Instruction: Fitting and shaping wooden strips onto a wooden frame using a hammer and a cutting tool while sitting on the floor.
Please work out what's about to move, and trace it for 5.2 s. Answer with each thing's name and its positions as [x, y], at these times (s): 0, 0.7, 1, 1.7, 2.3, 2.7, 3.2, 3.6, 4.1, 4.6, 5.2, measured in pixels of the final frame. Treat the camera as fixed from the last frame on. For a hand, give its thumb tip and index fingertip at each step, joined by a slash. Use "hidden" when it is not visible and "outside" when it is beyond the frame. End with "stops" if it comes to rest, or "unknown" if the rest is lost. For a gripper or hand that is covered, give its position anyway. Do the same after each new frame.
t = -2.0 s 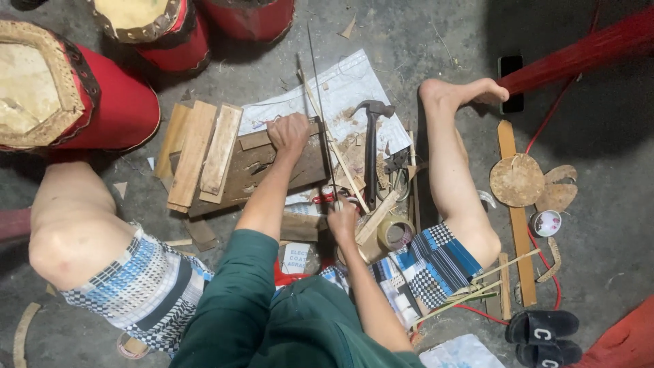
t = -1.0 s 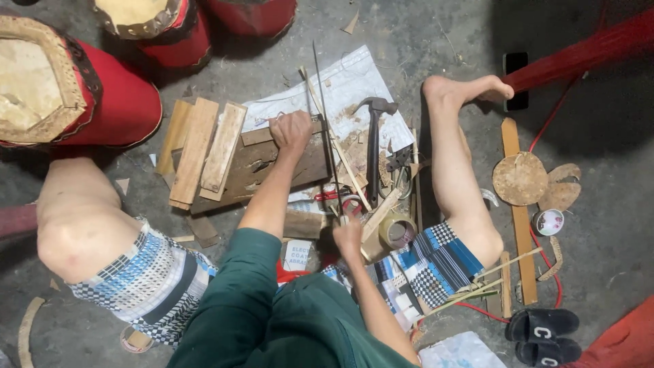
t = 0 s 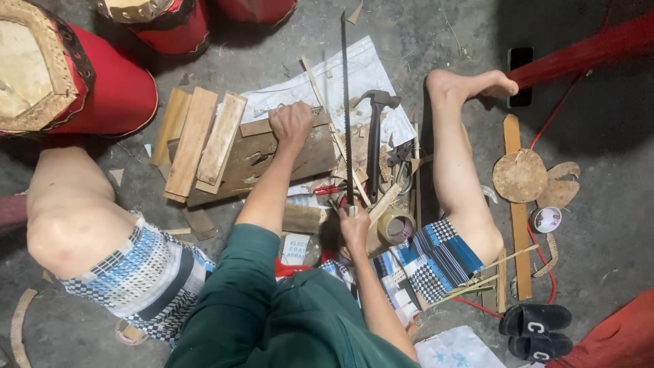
hand saw with long thin blade: [347, 121] [329, 123] [329, 122] [322, 112] [325, 138] [328, 148] [328, 123] [328, 126] [324, 111] [326, 122] [329, 135]
right hand: [343, 211]/[347, 203] [333, 212]/[338, 202] [333, 212]/[337, 200] [324, 196]/[331, 181] [328, 223]/[339, 198] [329, 226]/[342, 199] [328, 208]/[342, 181] [330, 210]/[343, 184] [325, 199]/[341, 171] [327, 210]/[344, 178] [331, 219]/[344, 190]

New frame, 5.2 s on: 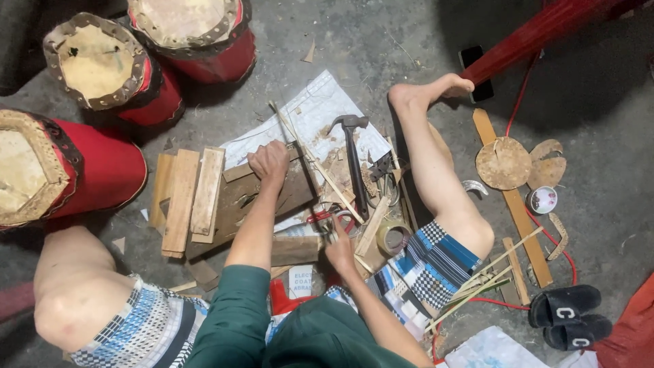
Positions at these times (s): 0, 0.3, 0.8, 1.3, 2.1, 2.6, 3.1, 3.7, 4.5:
hand saw with long thin blade: [307, 164] [307, 170] [306, 168] [305, 150] [306, 146] [305, 138] [309, 155] stops
right hand: [322, 243]/[330, 212] [323, 248]/[333, 216] [320, 245]/[332, 215] [319, 226]/[329, 199] [322, 225]/[334, 199] [320, 218]/[333, 189] [323, 234]/[336, 209] [322, 229]/[338, 199] [320, 233]/[333, 204]

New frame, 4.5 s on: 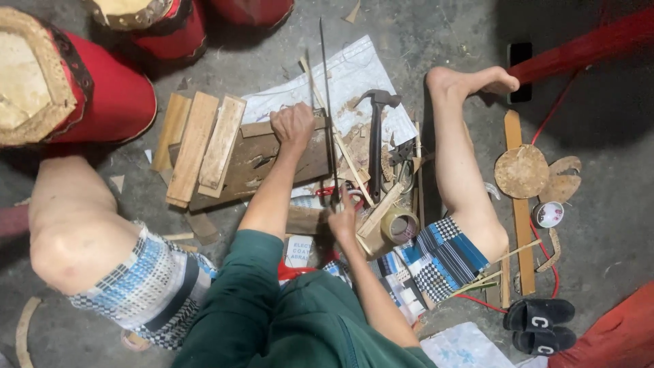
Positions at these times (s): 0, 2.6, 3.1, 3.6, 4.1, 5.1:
hand saw with long thin blade: [330, 121] [331, 149] [329, 146] [326, 147] [325, 137] [322, 144]
right hand: [326, 209]/[343, 181] [492, 77]/[510, 74] [510, 93]/[512, 91] [513, 114]/[503, 107] [326, 214]/[344, 185] [320, 221]/[334, 193]

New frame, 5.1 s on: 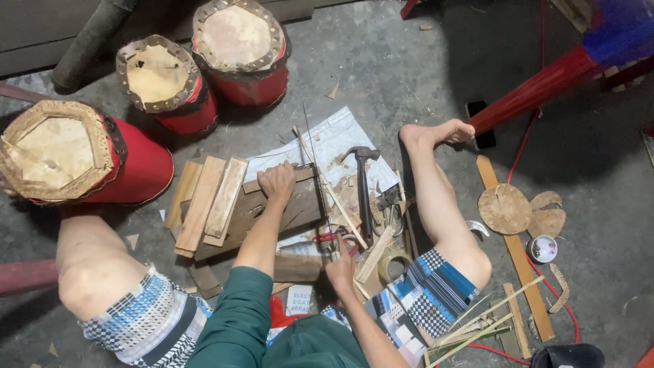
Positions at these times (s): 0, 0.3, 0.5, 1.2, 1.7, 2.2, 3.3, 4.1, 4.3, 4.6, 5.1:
hand saw with long thin blade: [320, 187] [321, 188] [318, 180] [323, 190] [320, 180] [317, 168] [319, 189] [320, 190] [323, 189] [322, 188] [317, 188]
right hand: [322, 258]/[335, 232] [329, 265]/[342, 234] [327, 248]/[339, 221] [330, 255]/[344, 225] [326, 249]/[341, 217] [323, 244]/[339, 212] [327, 262]/[344, 227] [332, 265]/[348, 232] [329, 262]/[345, 231] [330, 263]/[344, 231] [328, 256]/[341, 227]

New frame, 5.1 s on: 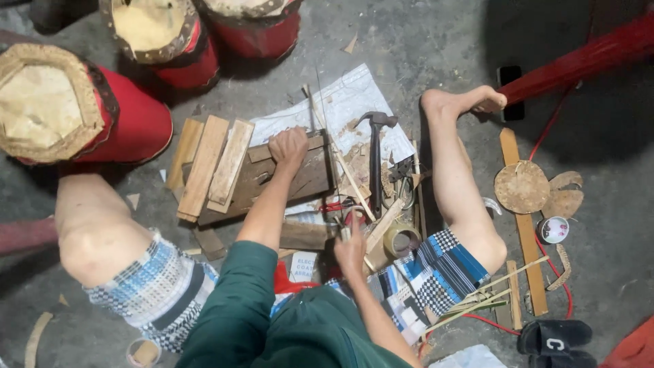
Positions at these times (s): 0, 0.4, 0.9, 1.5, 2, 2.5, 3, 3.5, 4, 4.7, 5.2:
hand saw with long thin blade: [330, 159] [334, 164] [335, 151] [334, 153] [334, 162] [332, 162] [329, 149] [331, 142] [328, 138] [330, 150] [332, 161]
right hand: [337, 231]/[352, 202] [334, 232]/[352, 201] [333, 224]/[351, 194] [334, 225]/[354, 193] [335, 240]/[354, 208] [333, 234]/[351, 201] [328, 218]/[350, 189] [328, 219]/[349, 190] [331, 216]/[348, 192] [330, 219]/[349, 192] [333, 236]/[353, 203]

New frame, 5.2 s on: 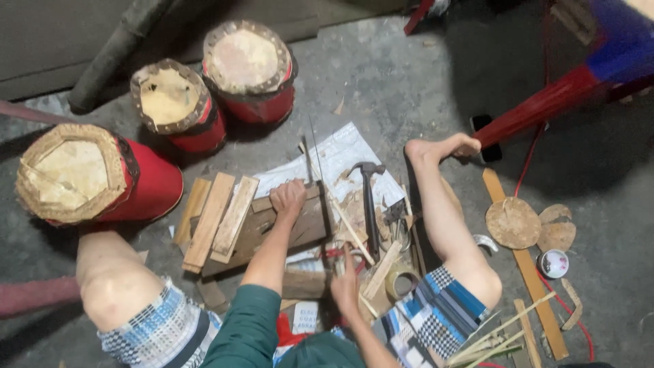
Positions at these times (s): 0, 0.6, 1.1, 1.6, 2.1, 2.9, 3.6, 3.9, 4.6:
hand saw with long thin blade: [325, 202] [328, 200] [328, 183] [333, 183] [323, 188] [325, 184] [327, 197] [329, 204] [328, 203]
right hand: [331, 274]/[347, 240] [331, 266]/[344, 238] [331, 258]/[347, 232] [337, 265]/[350, 235] [334, 269]/[344, 238] [336, 257]/[351, 229] [328, 260]/[345, 233] [327, 274]/[347, 241] [335, 275]/[352, 240]

